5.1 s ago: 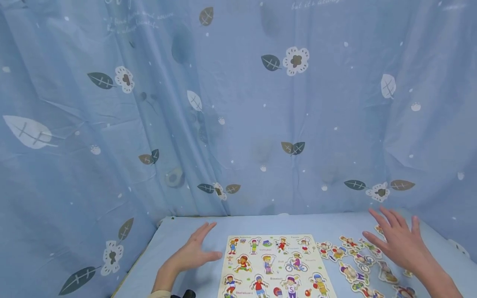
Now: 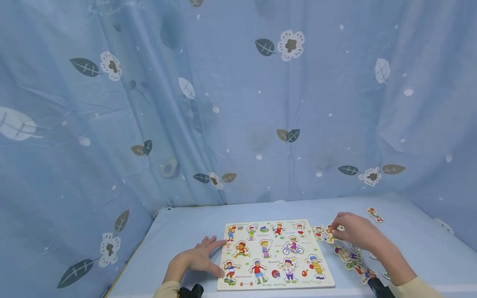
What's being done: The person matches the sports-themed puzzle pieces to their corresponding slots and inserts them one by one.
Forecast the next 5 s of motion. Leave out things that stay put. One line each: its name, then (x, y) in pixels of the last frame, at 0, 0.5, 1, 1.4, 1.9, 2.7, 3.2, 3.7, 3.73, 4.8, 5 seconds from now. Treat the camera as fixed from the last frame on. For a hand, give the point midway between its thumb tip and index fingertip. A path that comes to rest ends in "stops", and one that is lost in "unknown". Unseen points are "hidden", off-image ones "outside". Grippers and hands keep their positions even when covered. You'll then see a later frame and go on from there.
running child puzzle piece: (330, 234) (302, 233) (286, 235) (275, 235) (265, 238) (244, 244) (242, 248) stops
right hand: (330, 236) (301, 235) (283, 236) (275, 236) (265, 236) (244, 242) (240, 247) (239, 249) (239, 249) (245, 244) (253, 239)

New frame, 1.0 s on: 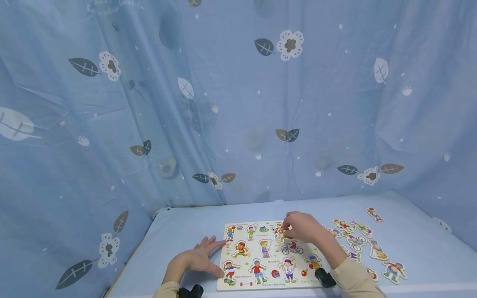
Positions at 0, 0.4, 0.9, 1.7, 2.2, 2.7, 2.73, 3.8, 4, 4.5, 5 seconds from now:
running child puzzle piece: (285, 234) (274, 235) (265, 238) (243, 244) (241, 248) stops
right hand: (283, 236) (274, 236) (264, 236) (244, 242) (239, 247) (239, 249) (239, 249) (245, 244) (253, 239) (280, 230) (304, 225)

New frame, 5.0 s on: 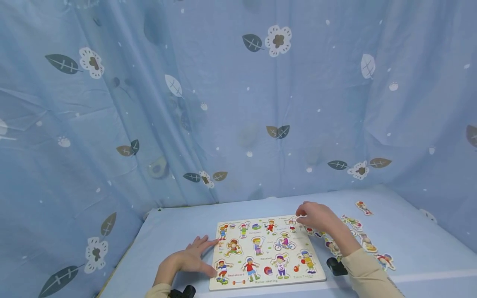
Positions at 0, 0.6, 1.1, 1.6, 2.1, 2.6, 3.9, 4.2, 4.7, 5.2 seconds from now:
table tennis player puzzle piece: (322, 230) (322, 230) (322, 230) (323, 231) (322, 230) (321, 230) (317, 236) (315, 238) (311, 245) (309, 254)
right hand: (296, 221) (308, 224) (317, 227) (322, 231) (322, 231) (321, 230) (313, 238) (311, 241) (307, 248) (305, 254)

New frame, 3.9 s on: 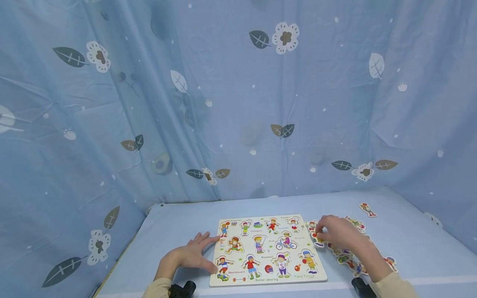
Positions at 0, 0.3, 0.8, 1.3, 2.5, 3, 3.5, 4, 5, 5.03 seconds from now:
table tennis player puzzle piece: (319, 237) (317, 239) (312, 246) (310, 254) (309, 260) stops
right hand: (315, 238) (313, 242) (309, 248) (306, 254) (304, 262) (304, 263) (304, 262) (308, 250) (348, 221) (349, 221)

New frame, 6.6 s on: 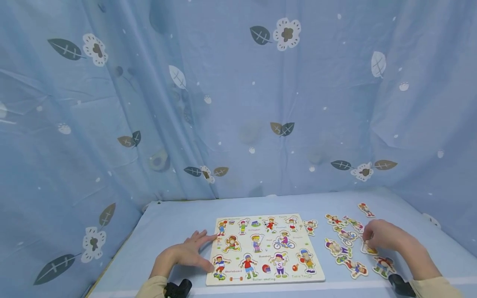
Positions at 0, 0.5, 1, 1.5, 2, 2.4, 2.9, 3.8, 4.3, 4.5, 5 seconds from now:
baseball player puzzle piece: (369, 246) (368, 245) (364, 239) (359, 235) (354, 233) (349, 232) (344, 230) (311, 223) (284, 227) (276, 227) (265, 230)
right hand: (364, 244) (365, 242) (360, 241) (357, 239) (352, 237) (347, 234) (341, 233) (306, 225) (281, 227) (273, 227) (262, 231)

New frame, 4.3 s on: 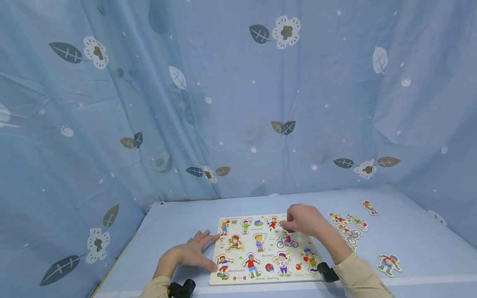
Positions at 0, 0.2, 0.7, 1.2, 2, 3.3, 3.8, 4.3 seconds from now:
baseball player puzzle piece: (287, 226) (279, 226) (268, 229) (261, 240) stops
right hand: (284, 226) (276, 226) (265, 230) (261, 238) (258, 239) (257, 243) (260, 244) (272, 241)

